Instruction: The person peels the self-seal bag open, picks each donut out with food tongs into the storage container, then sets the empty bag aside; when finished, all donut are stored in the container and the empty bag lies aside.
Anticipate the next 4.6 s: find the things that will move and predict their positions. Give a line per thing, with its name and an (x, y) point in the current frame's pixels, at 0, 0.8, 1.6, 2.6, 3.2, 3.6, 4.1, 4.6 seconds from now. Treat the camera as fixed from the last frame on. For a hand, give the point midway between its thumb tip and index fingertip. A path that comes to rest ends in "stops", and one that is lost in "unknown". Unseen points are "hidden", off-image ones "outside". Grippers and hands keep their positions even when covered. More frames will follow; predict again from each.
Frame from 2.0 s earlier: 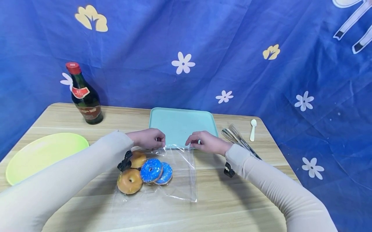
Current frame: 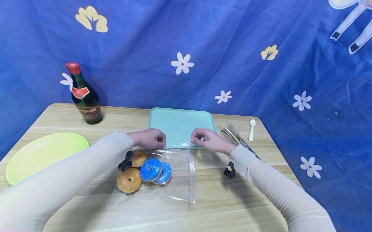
right hand: (182, 142) (179, 150) (187, 151) (186, 158) (182, 166) (182, 165) (188, 167) (194, 168)

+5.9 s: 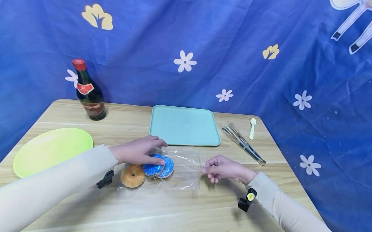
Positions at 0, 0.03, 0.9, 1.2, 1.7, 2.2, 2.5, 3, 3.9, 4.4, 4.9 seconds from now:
right hand: (194, 175) (194, 176) (191, 179) (188, 186) (195, 189) (199, 182) (199, 166) (186, 170) (182, 171) stops

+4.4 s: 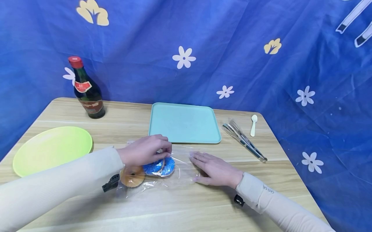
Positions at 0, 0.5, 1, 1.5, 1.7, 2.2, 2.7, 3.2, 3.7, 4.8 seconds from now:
metal food tongs: (242, 139) (242, 139) (242, 139) (242, 139) (242, 139) (241, 136) (241, 136) (242, 133) (236, 148) (211, 161)
right hand: (182, 169) (182, 169) (183, 168) (190, 159) (206, 144) (233, 137) (233, 140) (235, 136) (228, 150) (202, 162)

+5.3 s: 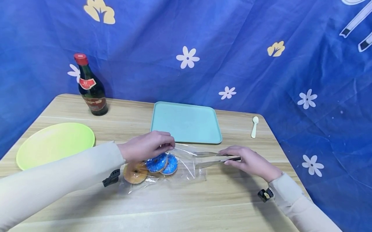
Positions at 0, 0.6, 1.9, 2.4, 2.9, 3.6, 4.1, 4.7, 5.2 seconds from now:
metal food tongs: (221, 159) (224, 156) (205, 159) (193, 158) (190, 158) (205, 156) (213, 155) (228, 156) (237, 143)
blue frosted donut: (156, 162) (156, 162) (156, 162) (156, 162) (157, 161) (172, 158) (179, 153) (196, 154) (209, 133)
right hand: (212, 159) (213, 156) (196, 159) (187, 159) (185, 159) (198, 157) (205, 158) (222, 158) (232, 146)

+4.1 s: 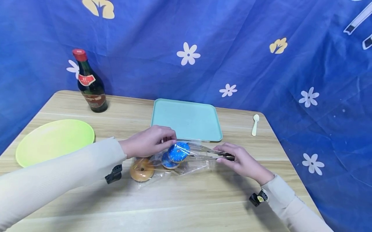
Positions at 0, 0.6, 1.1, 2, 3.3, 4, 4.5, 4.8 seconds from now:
metal food tongs: (214, 154) (229, 154) (238, 142) (197, 115) (197, 116) (224, 131) (237, 151) (230, 158)
blue frosted donut: (179, 151) (196, 152) (210, 132) (175, 106) (171, 107) stops
right hand: (206, 156) (222, 156) (232, 144) (191, 117) (189, 118) (217, 133) (228, 153) (220, 160)

